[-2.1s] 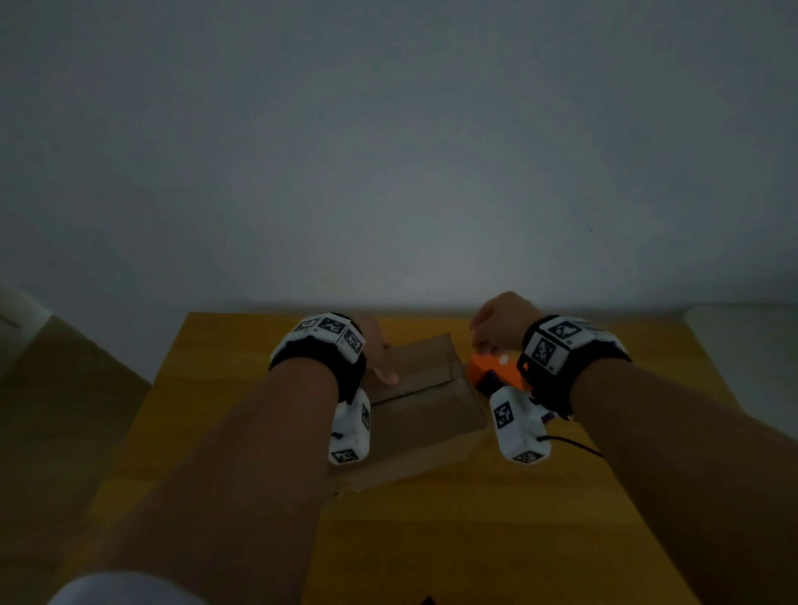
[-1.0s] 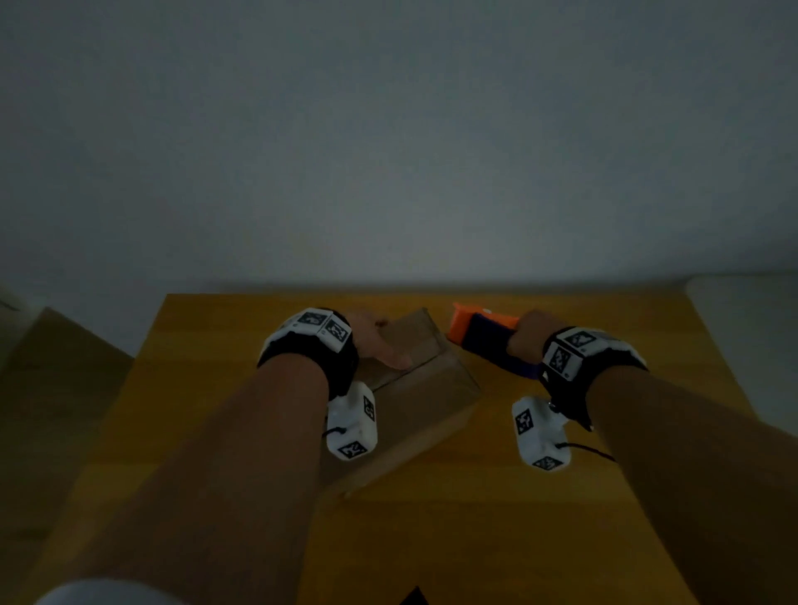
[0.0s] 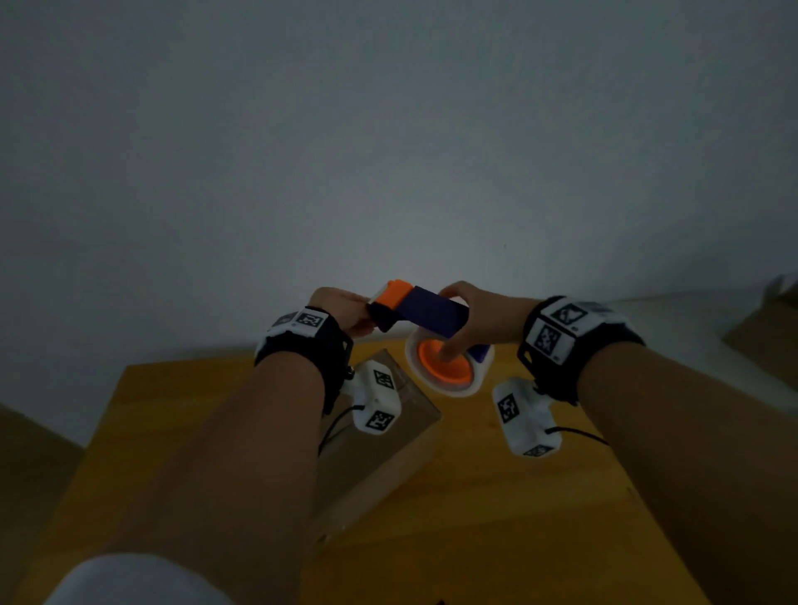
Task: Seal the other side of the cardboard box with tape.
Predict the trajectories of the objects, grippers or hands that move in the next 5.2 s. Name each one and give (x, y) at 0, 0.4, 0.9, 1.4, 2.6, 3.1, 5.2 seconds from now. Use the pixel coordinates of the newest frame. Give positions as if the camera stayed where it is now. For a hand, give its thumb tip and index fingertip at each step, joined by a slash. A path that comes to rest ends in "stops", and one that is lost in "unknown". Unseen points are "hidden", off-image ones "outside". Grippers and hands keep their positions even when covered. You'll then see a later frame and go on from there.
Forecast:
brown cardboard box: (368, 449) (368, 449) (374, 464) (347, 466) (331, 448) (333, 446) (344, 449)
orange and blue tape dispenser: (434, 331) (449, 342) (466, 394) (422, 373) (426, 353) (422, 348) hidden
left hand: (366, 317)/(370, 307) (391, 333)/(388, 334) (412, 352)/(411, 350) (361, 352)/(358, 349) (318, 335)/(310, 342) (314, 339)/(301, 349) (357, 345)/(355, 344)
right hand: (437, 355)/(439, 302) (443, 360)/(450, 326) (461, 408)/(493, 394) (422, 403)/(440, 380) (436, 375)/(446, 355) (431, 369)/(442, 342) unknown

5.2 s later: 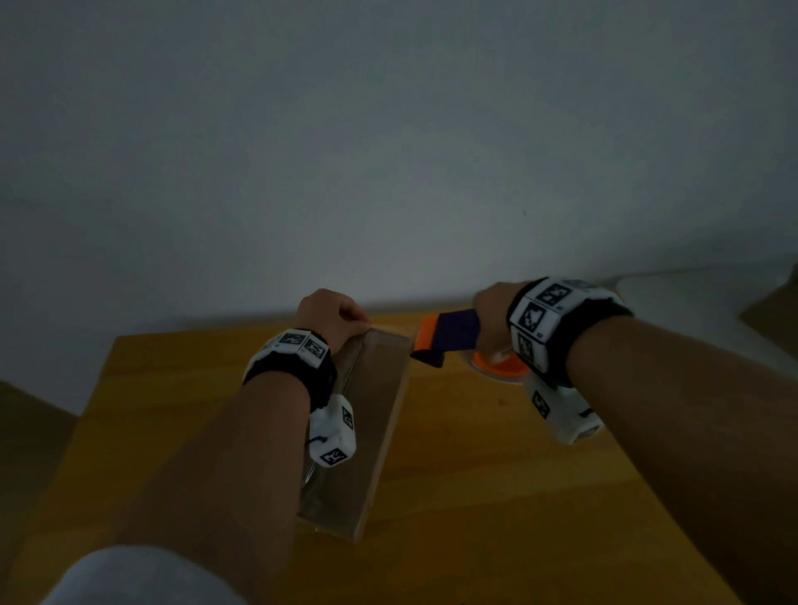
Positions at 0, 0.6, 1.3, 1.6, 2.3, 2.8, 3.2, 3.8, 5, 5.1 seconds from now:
brown cardboard box: (358, 430) (360, 429) (346, 429) (337, 428) (338, 436) (336, 435) (336, 436) (339, 369) (342, 363) (343, 357)
orange and blue tape dispenser: hidden hidden (413, 349) (400, 361) (343, 400) stops
left hand: (370, 319)/(367, 319) (370, 320)/(367, 320) (360, 318)/(361, 311) (333, 319)/(338, 314) (330, 325)/(332, 324) (321, 321)/(314, 320) (321, 321)/(313, 322) (307, 344)/(299, 318) (289, 358)/(274, 361) (280, 349)/(254, 336)

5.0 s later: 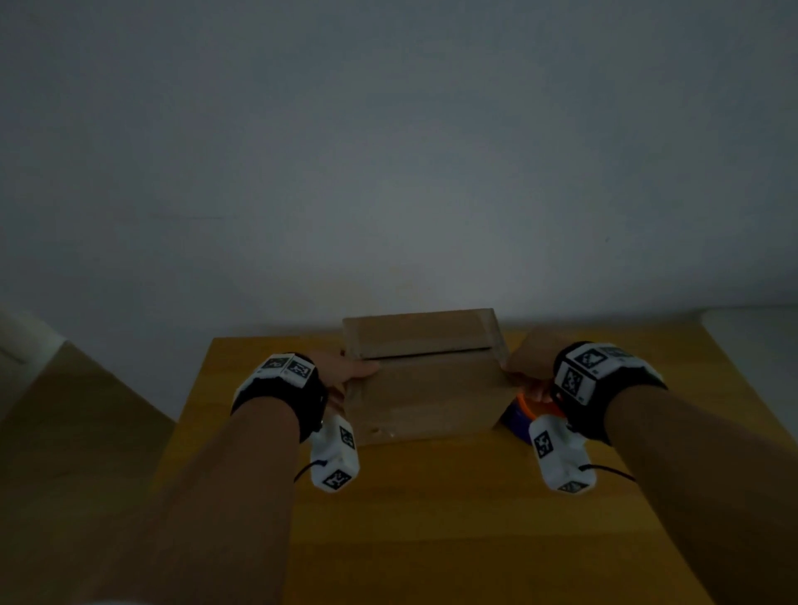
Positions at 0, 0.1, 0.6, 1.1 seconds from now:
brown cardboard box: (426, 374) (425, 369) (424, 321) (433, 325)
left hand: (380, 366)/(361, 368) (370, 357)/(341, 343) (371, 310)/(358, 296) (385, 315)/(367, 300)
right hand: (507, 364)/(522, 378) (497, 364)/(504, 379) (490, 319)/(490, 338) (504, 325)/(507, 343)

